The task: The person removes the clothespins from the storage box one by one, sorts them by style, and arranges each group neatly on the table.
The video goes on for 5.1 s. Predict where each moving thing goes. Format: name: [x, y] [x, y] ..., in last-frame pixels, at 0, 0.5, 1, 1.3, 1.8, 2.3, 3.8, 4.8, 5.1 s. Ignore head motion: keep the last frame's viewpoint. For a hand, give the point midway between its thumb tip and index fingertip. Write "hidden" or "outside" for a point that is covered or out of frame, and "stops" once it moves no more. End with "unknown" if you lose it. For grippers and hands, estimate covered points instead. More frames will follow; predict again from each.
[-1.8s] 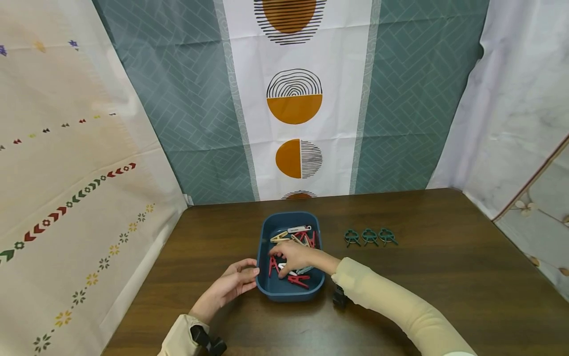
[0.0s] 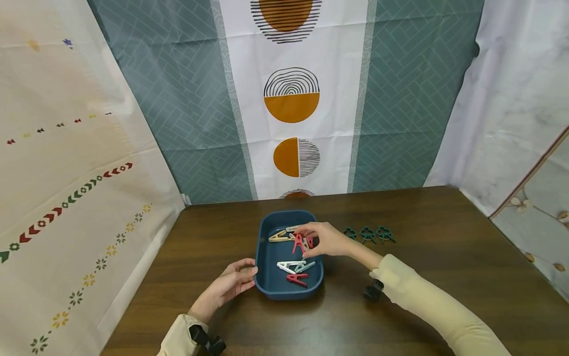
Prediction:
red clothespin: [299, 243] [316, 234] [333, 236] [339, 240] [350, 253] [353, 258] stops
right hand: [296, 244] [313, 235] [331, 237] [338, 242] [348, 254] [351, 259] [323, 243] [298, 269] [295, 276]

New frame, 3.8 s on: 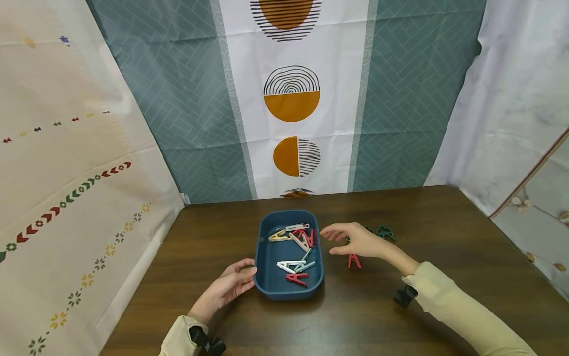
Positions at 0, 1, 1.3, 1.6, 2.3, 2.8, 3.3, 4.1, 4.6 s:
red clothespin: [297, 279] [297, 279] [297, 279] [297, 279] [294, 279] [288, 274] [282, 266] [282, 274] [280, 271]
white clothespin: [289, 265] [289, 265] [289, 265] [289, 265] [289, 265] [280, 263] hidden hidden [288, 251]
right hand: [323, 243] [298, 269] [295, 276] [294, 281] [289, 284] [281, 279] [274, 266] [270, 267] [275, 272]

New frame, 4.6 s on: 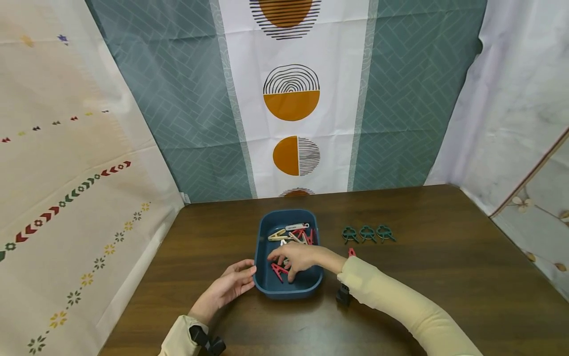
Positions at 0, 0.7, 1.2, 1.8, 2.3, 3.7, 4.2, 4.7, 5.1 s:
red clothespin: [279, 271] [278, 274] [281, 266] [291, 259] [311, 247] [346, 253] [355, 252] [364, 254] [367, 257]
right hand: [275, 271] [275, 276] [277, 268] [287, 260] [308, 250] [344, 254] [351, 253] [361, 255] [363, 257]

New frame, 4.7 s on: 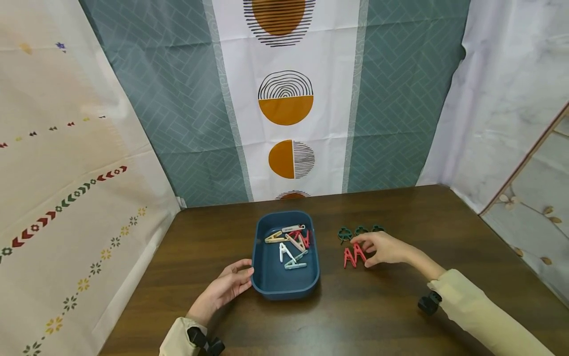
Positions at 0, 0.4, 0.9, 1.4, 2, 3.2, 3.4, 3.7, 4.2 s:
right hand: [356, 254] [358, 256] [359, 257] [358, 254] [341, 244] [307, 238] [303, 236] [296, 235] [291, 240]

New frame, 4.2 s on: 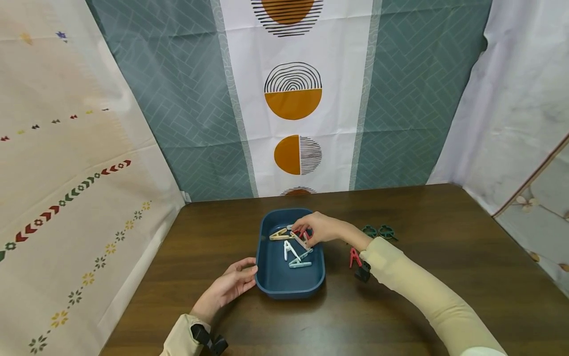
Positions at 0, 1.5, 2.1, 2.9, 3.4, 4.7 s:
red clothespin: [307, 237] [287, 260] [287, 267] [288, 267] [288, 267] [294, 255]
white clothespin: [289, 250] [273, 258] [271, 264] stops
pale teal clothespin: [300, 261] [282, 271] [278, 279] stops
right hand: [296, 239] [275, 246] [285, 263] [285, 268] [285, 268] [293, 259]

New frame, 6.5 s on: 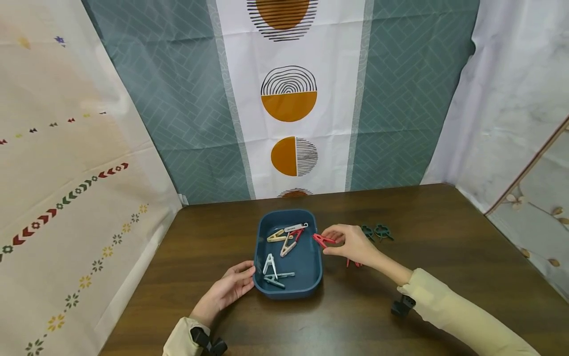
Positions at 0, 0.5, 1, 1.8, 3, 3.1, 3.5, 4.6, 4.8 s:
red clothespin: [323, 240] [336, 244] [348, 246] [370, 250] [379, 255] stops
right hand: [320, 244] [333, 249] [345, 251] [366, 254] [373, 251] [372, 250] [359, 244] [320, 236] [313, 234]

